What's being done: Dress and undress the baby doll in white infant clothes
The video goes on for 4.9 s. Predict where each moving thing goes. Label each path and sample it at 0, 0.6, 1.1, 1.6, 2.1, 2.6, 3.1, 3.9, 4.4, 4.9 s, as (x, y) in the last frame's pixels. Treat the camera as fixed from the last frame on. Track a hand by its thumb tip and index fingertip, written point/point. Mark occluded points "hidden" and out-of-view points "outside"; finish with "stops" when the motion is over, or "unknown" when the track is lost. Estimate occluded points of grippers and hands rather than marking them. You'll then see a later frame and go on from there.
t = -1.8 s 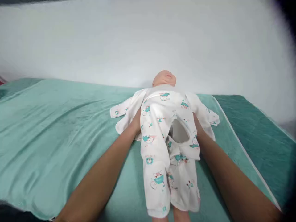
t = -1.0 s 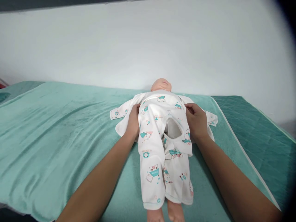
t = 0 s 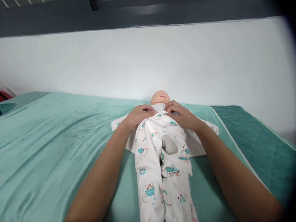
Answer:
white printed baby pants: (162, 158) (163, 153) (162, 153) (163, 153) (163, 154) (163, 166) (166, 175) (165, 181) (166, 182) (169, 180)
left hand: (158, 112)/(153, 114) (153, 105)/(149, 106) (145, 104)/(143, 106) (148, 107)/(148, 107) (143, 115)/(146, 113) (141, 195)/(142, 191) outside outside outside outside
right hand: (165, 114)/(170, 118) (164, 104)/(167, 106) (174, 111)/(172, 108) (172, 110)/(171, 109) (182, 123)/(175, 117) (176, 200)/(173, 188) outside/(163, 211) outside outside outside

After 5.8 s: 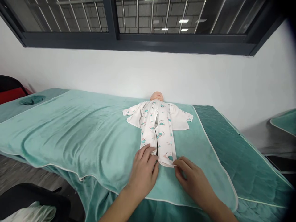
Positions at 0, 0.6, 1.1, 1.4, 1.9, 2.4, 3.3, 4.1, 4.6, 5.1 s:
left hand: (156, 162)/(160, 161) (150, 159)/(152, 155) (150, 162)/(154, 163) (138, 139)/(140, 136) (153, 130)/(155, 120) (149, 127)/(150, 124) (138, 125)/(139, 127) (130, 121)/(128, 121) (135, 119)/(135, 123) (156, 120)/(158, 123)
right hand: (176, 167)/(173, 167) (167, 163)/(164, 156) (159, 161)/(155, 162) (174, 140)/(169, 137) (167, 130)/(165, 125) (166, 132)/(164, 127) (179, 132)/(176, 131) (165, 124)/(164, 123) (164, 104)/(161, 102) (161, 103)/(159, 100)

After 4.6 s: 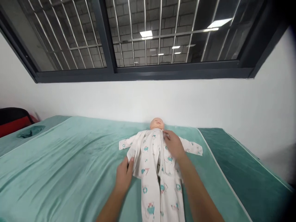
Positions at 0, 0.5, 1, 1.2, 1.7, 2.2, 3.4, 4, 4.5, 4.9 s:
left hand: (133, 159)/(134, 163) (158, 165)/(161, 168) (152, 131)/(155, 130) (155, 126)/(158, 125) (156, 130)/(157, 130) (158, 130)/(158, 131) (158, 130)/(159, 132) (158, 130)/(159, 130) (160, 130)/(159, 128) (159, 133)/(160, 129)
right hand: (167, 137)/(163, 134) (163, 135)/(160, 132) (166, 135)/(162, 134) (165, 135)/(161, 134) (165, 135)/(161, 133) (163, 135)/(162, 132) (162, 132)/(159, 130) (161, 133)/(158, 130) (161, 135)/(159, 131) (160, 135)/(160, 131)

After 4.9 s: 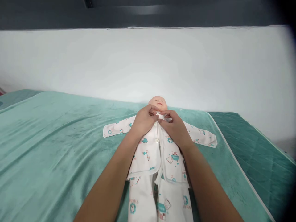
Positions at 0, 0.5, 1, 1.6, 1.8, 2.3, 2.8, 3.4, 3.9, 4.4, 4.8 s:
left hand: (158, 116)/(160, 111) (156, 114)/(162, 114) (155, 114)/(161, 112) (153, 117)/(158, 116) (153, 125)/(156, 123) (156, 130)/(156, 131) (159, 130)/(159, 131) (157, 129)/(158, 131) (157, 128)/(158, 130) (157, 129)/(158, 131) (160, 130)/(159, 128)
right hand: (160, 120)/(160, 115) (166, 118)/(162, 117) (168, 119)/(158, 117) (160, 129)/(156, 117) (160, 138)/(162, 123) (159, 137)/(163, 135) (169, 132)/(168, 135) (165, 135)/(165, 135) (166, 130)/(166, 133) (162, 131)/(160, 130) (160, 136)/(161, 130)

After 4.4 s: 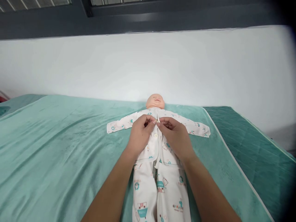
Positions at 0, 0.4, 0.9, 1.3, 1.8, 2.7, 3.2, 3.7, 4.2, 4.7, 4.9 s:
left hand: (155, 121)/(156, 123) (157, 122)/(156, 121) (159, 123)/(158, 119) (158, 123)/(157, 120) (154, 123)/(155, 123) (156, 135)/(152, 135) (158, 134)/(156, 136) (157, 136)/(155, 136) (160, 140)/(156, 138) (155, 139)/(157, 139) (155, 138)/(157, 137)
right hand: (159, 123)/(158, 122) (157, 127)/(158, 123) (158, 131)/(156, 126) (155, 131)/(155, 122) (156, 132)/(158, 124) (157, 128)/(163, 142) (158, 130)/(163, 145) (157, 129)/(161, 145) (160, 126)/(161, 137) stops

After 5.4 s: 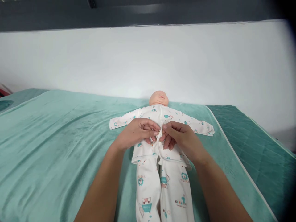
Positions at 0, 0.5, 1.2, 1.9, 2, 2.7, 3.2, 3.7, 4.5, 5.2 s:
left hand: (160, 133)/(160, 131) (161, 134)/(159, 135) (155, 136)/(159, 131) (160, 138)/(160, 136) (160, 133)/(161, 134) (155, 119)/(155, 125) (161, 118)/(165, 109) (158, 115)/(166, 107) (159, 115)/(162, 107) (158, 115)/(164, 109)
right hand: (163, 125)/(163, 135) (163, 125)/(163, 134) (164, 125)/(163, 133) (161, 130)/(162, 132) (166, 126)/(166, 129) (166, 125)/(165, 114) (164, 127)/(163, 115) (163, 121)/(161, 112) (166, 121)/(164, 112) (162, 117)/(160, 108)

